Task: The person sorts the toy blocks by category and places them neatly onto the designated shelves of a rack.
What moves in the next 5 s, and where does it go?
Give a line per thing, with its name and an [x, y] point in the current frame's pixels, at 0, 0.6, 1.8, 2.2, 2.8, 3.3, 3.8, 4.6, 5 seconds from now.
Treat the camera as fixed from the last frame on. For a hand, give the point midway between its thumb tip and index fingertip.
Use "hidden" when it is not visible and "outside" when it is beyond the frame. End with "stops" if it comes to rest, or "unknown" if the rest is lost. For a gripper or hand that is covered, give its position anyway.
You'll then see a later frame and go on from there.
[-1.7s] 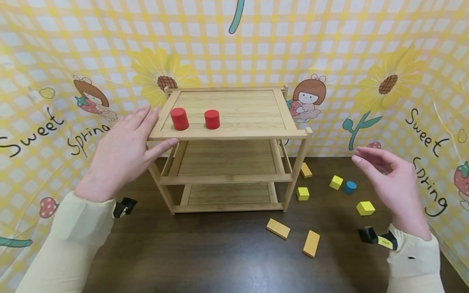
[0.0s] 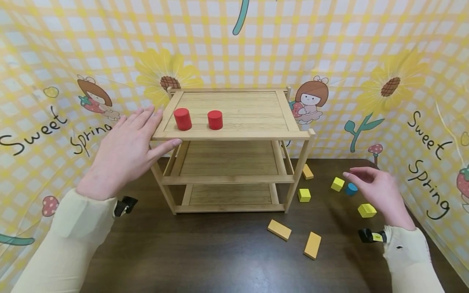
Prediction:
blue cylinder block: [351, 189] [351, 189] [351, 189] [353, 189] [354, 188] [355, 188] [355, 185] [351, 179] [347, 176]
right hand: [337, 172] [341, 177] [344, 190] [344, 189] [344, 188] [346, 188] [345, 185] [342, 179] [338, 177]

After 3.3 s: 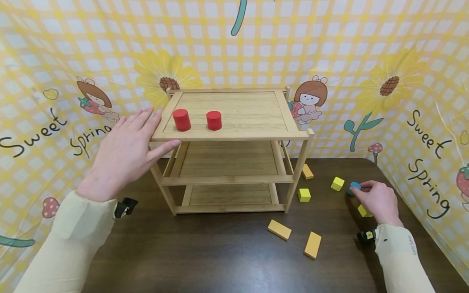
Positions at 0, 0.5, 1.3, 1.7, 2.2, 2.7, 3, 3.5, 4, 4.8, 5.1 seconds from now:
blue cylinder block: [355, 188] [354, 185] [350, 178] [346, 176] [342, 172] [337, 168] [336, 166] [336, 166] [330, 166] [306, 165] [294, 163]
right hand: [346, 188] [345, 185] [341, 179] [338, 177] [333, 172] [328, 169] [328, 168] [328, 167] [323, 167] [299, 166] [288, 166]

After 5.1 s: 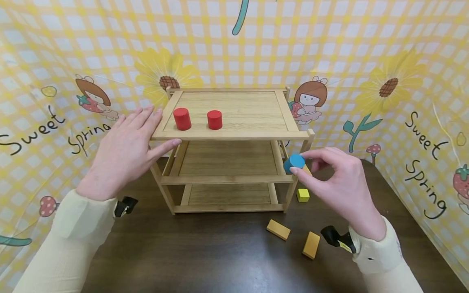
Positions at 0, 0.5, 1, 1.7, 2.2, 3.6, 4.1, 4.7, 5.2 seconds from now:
blue cylinder block: [295, 164] [275, 157] [264, 140] [248, 119] [243, 117] stops
right hand: [288, 166] [269, 159] [257, 142] [241, 120] [236, 116] [250, 132] [256, 144] [262, 159] [267, 169]

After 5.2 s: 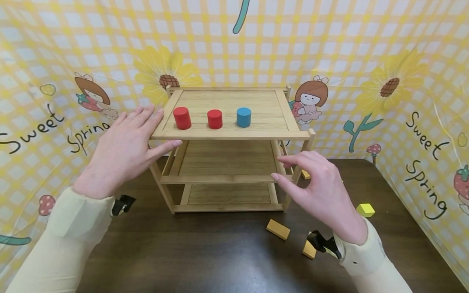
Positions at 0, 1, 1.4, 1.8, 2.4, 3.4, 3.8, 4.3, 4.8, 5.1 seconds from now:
right hand: [267, 169] [277, 194] [278, 196] [278, 196] [282, 197] [282, 198] [282, 199] [282, 217] [282, 228] [278, 232]

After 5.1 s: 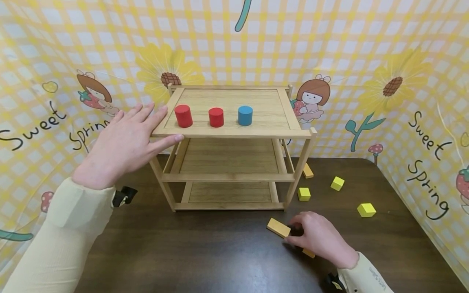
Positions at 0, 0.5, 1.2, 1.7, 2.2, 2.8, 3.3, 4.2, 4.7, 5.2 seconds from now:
orange rectangular block: [278, 228] [279, 228] [279, 227] [277, 226] [273, 221] [265, 215] [259, 211] [243, 205] [234, 200] [228, 192]
right hand: [279, 231] [281, 235] [280, 232] [278, 228] [275, 224] [267, 218] [261, 214] [246, 208] [238, 202] [232, 195]

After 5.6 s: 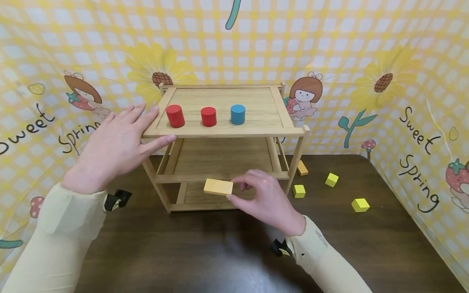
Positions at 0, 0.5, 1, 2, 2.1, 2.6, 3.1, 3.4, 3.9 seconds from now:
orange rectangular block: [218, 187] [214, 185] [207, 181] [197, 177] [196, 177] [196, 174] [195, 169] stops
right hand: [223, 191] [219, 188] [212, 185] [201, 180] [201, 179] [200, 176] [198, 172] [197, 168] [198, 166]

